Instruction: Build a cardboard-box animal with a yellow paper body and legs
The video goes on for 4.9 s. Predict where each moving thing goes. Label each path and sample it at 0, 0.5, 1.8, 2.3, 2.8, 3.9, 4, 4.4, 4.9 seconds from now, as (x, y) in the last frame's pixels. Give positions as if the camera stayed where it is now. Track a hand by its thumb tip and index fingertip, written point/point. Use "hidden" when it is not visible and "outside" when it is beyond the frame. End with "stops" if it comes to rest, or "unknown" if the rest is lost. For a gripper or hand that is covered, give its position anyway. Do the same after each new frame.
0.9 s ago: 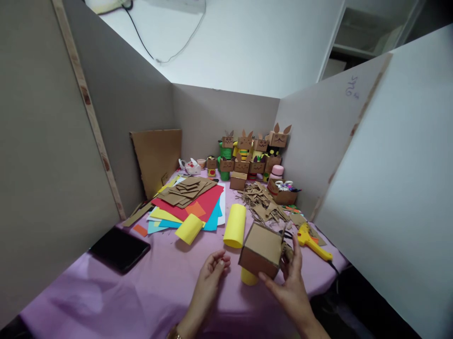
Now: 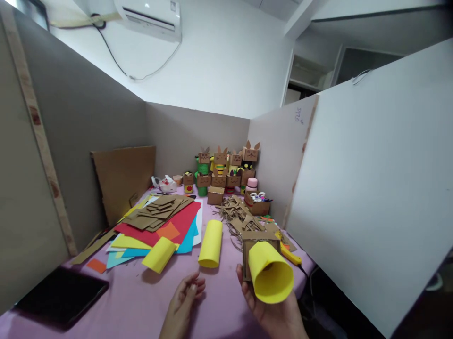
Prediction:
cardboard animal head with yellow paper neck: (265, 261) (262, 258) (234, 279) (242, 255) (252, 248) (234, 260) stops
left hand: (198, 280)/(197, 275) (198, 282)/(198, 276) (223, 265)/(206, 226) (218, 285)/(210, 266) (223, 301)/(215, 287) (228, 301)/(227, 289) (227, 300)/(224, 288) (226, 303)/(225, 292) (226, 306)/(230, 294)
right hand: (275, 260)/(255, 258) (271, 265)/(288, 243) (251, 275)/(260, 231) (260, 248)/(269, 231) (267, 242)/(268, 238) (254, 260)/(255, 258) (253, 259)/(256, 259) (254, 262)/(256, 256) (257, 266)/(256, 248)

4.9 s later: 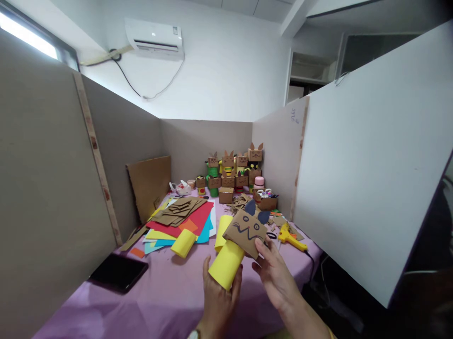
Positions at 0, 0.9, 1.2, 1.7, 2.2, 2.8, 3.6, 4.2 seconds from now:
cardboard animal head with yellow paper neck: (242, 240) (244, 244) (245, 244) (252, 240) (241, 245) (241, 246) (241, 247) (244, 248)
right hand: (257, 238)/(259, 230) (259, 241)/(265, 233) (258, 242)/(265, 233) (259, 241)/(274, 219) (251, 261)/(257, 228) (244, 267)/(240, 254) (254, 263)/(257, 226) (251, 262)/(250, 233)

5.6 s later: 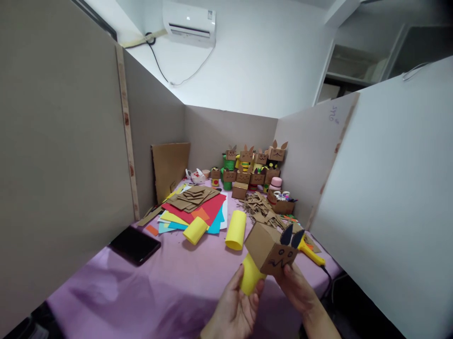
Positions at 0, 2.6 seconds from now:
cardboard animal head with yellow paper neck: (269, 253) (256, 254)

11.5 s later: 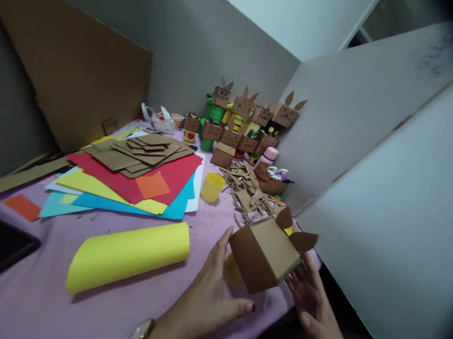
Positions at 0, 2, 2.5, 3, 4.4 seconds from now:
cardboard animal head with yellow paper neck: (263, 254) (246, 241) (246, 243) (247, 240) (206, 213)
long yellow paper tube: (130, 255) hidden hidden (143, 269) (114, 285)

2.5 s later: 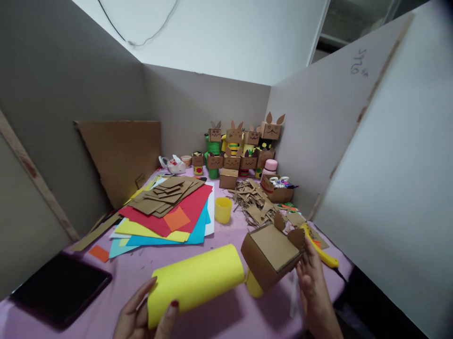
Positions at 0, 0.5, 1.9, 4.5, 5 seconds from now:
cardboard animal head with yellow paper neck: (270, 256) (271, 254) (227, 234) (313, 266) (298, 258)
long yellow paper tube: hidden (182, 287) (164, 297) (174, 294) (182, 288)
right hand: (304, 274)/(305, 238) (284, 274)/(284, 230) (224, 222)/(224, 222) unknown

